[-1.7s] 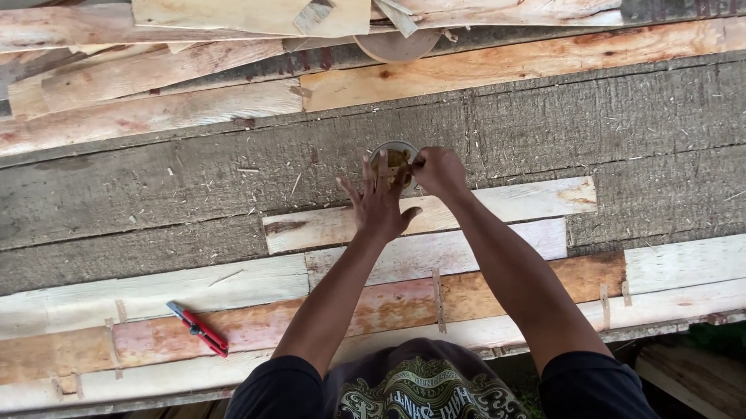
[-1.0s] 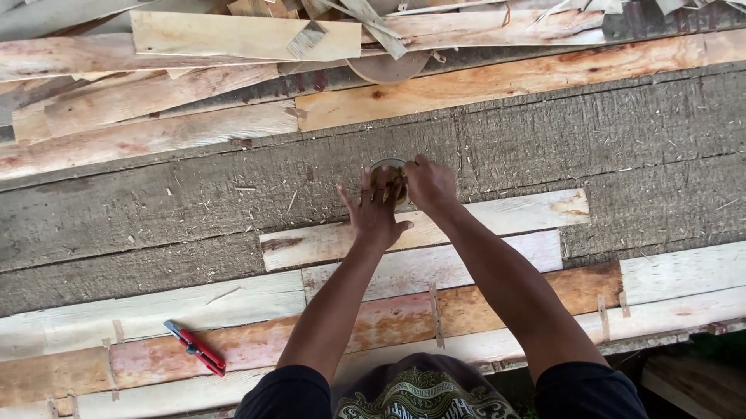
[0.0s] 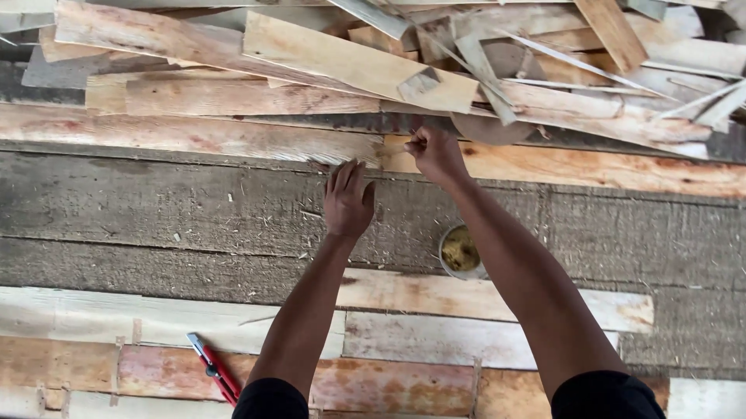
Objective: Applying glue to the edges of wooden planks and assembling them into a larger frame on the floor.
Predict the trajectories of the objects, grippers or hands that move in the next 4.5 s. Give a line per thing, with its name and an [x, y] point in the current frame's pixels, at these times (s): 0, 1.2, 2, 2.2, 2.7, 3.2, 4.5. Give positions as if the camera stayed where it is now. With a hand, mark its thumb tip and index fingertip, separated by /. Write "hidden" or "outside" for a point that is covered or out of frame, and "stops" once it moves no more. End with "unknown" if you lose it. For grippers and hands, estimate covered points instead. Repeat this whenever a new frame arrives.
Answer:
strip of brown paper tape: [395, 148] [389, 138] [396, 143] [398, 150] [403, 167] [410, 136] [412, 118]
left hand: [373, 182]/[364, 163] [403, 182]/[387, 141] [420, 184]/[389, 138] [417, 183]/[389, 137] [400, 169]/[388, 136] [418, 176]/[381, 126] [388, 192]/[371, 149]
right hand: [408, 146]/[412, 145] [398, 138]/[404, 138] [395, 144]/[404, 142] [396, 145]/[403, 145] [397, 148]/[401, 155] [412, 146]/[419, 135] [391, 140]/[417, 125]

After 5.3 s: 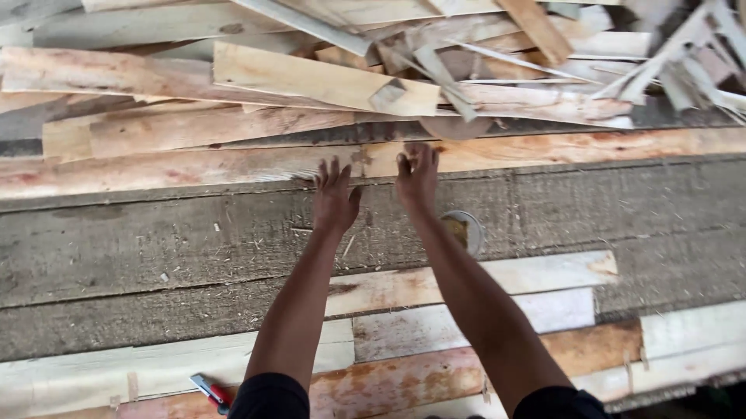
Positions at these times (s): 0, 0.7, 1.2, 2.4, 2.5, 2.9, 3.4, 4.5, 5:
clear plastic cup with yellow-brown glue sponge: [459, 233] [459, 233] [442, 229] [408, 374] [395, 387] outside outside [390, 392] [390, 392]
strip of brown paper tape: [421, 220] [455, 307] [479, 327] [427, 337] [415, 344] [352, 388] [326, 413] [312, 407] [305, 387]
left hand: [360, 190]/[350, 166] [436, 284]/[423, 285] [426, 246]/[425, 249] [391, 390]/[394, 394] [382, 400]/[384, 409] outside outside [299, 395]/[306, 362] [295, 393]/[305, 358]
right hand: [402, 157]/[410, 150] [458, 316]/[459, 316] [484, 337]/[484, 333] [436, 346]/[437, 350] [424, 353]/[425, 356] [360, 393]/[362, 394] [328, 410]/[330, 409] [324, 410]/[323, 388] [318, 390]/[324, 364]

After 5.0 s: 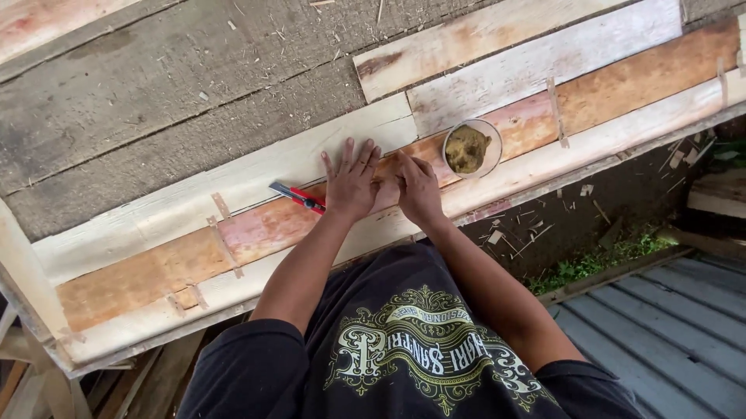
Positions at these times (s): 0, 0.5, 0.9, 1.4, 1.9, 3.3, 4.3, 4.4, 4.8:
strip of brown paper tape: [386, 178] [387, 175] [388, 176] [391, 180] [390, 178] [477, 154] [483, 155] stops
left hand: [378, 184]/[377, 150] [382, 181]/[375, 144] [379, 187]/[377, 148] [387, 194]/[389, 154] [390, 192]/[390, 154] [413, 148]/[414, 127] [481, 155]/[481, 142] [480, 158]/[474, 151] [474, 153]/[472, 151]
right hand: [399, 178]/[398, 151] [397, 176]/[399, 169] [397, 175]/[401, 174] [398, 174]/[404, 173] [397, 171]/[404, 169] [485, 164]/[487, 164] [491, 160]/[492, 159] stops

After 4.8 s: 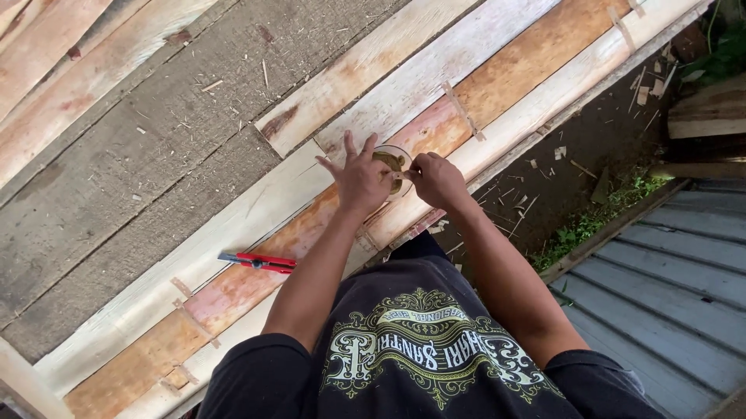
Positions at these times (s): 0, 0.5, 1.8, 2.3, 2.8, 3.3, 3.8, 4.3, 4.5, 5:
strip of brown paper tape: [401, 175] [397, 174] [369, 149] [317, 197] [318, 204] [322, 201] [320, 206] [316, 205] stops
left hand: [391, 175]/[389, 174] [401, 168]/[381, 139] [326, 160]/[316, 135] [313, 218]/[312, 196] [312, 222]/[311, 192] [321, 222]/[320, 195] [331, 240]/[318, 193] [326, 247]/[315, 197] stops
right hand: [409, 174]/[414, 174] [404, 172]/[409, 170] [380, 148]/[384, 152] [324, 200]/[330, 209] [322, 203]/[329, 214] [323, 200]/[328, 212] [316, 201]/[329, 215] [314, 202]/[324, 211] [315, 203]/[327, 215] [318, 204]/[329, 215]

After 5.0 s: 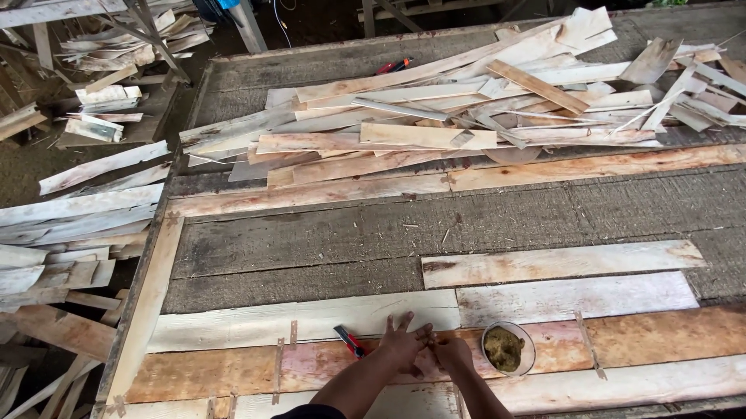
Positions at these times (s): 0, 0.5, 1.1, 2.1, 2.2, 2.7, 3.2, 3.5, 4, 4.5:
clear plastic cup with yellow-brown glue sponge: [508, 348] [508, 348] [508, 348] [508, 348] [508, 348] [508, 348] [508, 348] [508, 348] [510, 346] [528, 338]
strip of brown paper tape: [431, 338] [429, 338] [438, 344] [446, 350] [451, 350] [493, 362] [519, 365] [514, 363] [510, 362] [478, 309]
left hand: [421, 380]/[435, 335] [420, 380]/[433, 333] [412, 369]/[427, 339] [440, 335]/[439, 333] [451, 343]/[448, 338] [491, 353]/[491, 351] [519, 359]/[516, 357] [513, 355]/[508, 356] [512, 353]/[505, 353] [479, 310]/[476, 309]
right hand: [430, 342]/[434, 356] [436, 344]/[435, 353] [434, 347]/[440, 347] [451, 358]/[448, 357] [453, 360]/[450, 359] [499, 372]/[501, 375] [522, 367]/[535, 370] [508, 356]/[527, 367] [505, 361]/[528, 368] [545, 355]/[553, 367]

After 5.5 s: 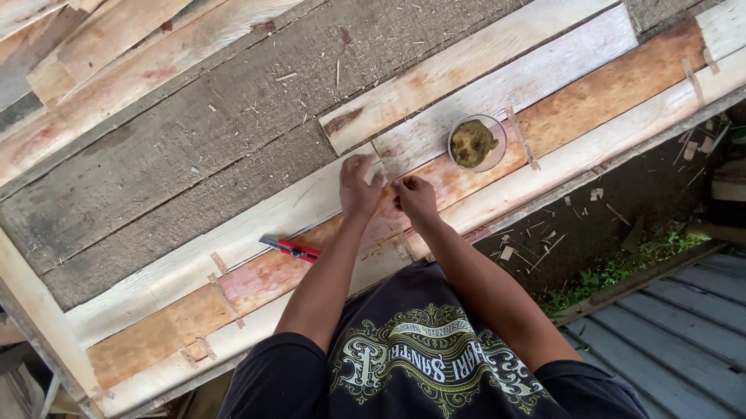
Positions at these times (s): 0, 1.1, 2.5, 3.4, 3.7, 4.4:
strip of brown paper tape: [388, 182] [391, 183] [428, 166] [435, 165] [438, 166] [444, 178]
left hand: [382, 172]/[375, 160] [379, 191]/[386, 172] [423, 197]/[420, 167] [436, 204]/[434, 163] [433, 212]/[433, 165] [429, 225]/[436, 171]
right hand: [394, 180]/[396, 187] [397, 183]/[395, 190] [440, 167]/[436, 171] [438, 166]/[436, 176] [441, 167]/[440, 181] [446, 178]/[450, 176]

